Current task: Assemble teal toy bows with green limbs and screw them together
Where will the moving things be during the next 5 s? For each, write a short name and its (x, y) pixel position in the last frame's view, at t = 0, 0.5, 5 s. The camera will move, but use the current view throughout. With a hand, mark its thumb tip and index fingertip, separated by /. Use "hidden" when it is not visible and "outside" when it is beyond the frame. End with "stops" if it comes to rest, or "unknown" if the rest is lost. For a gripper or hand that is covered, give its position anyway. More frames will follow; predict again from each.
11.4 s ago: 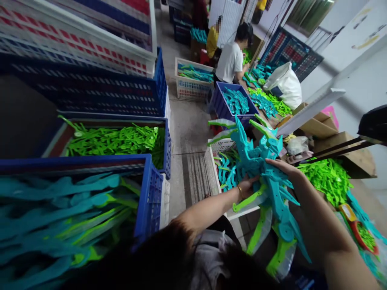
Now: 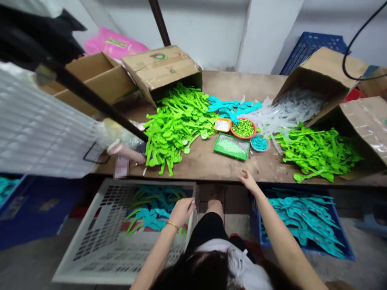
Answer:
left hand: (193, 203)/(195, 201) (199, 139)/(202, 141) unknown
right hand: (238, 175)/(239, 172) (233, 108)/(234, 109) unknown

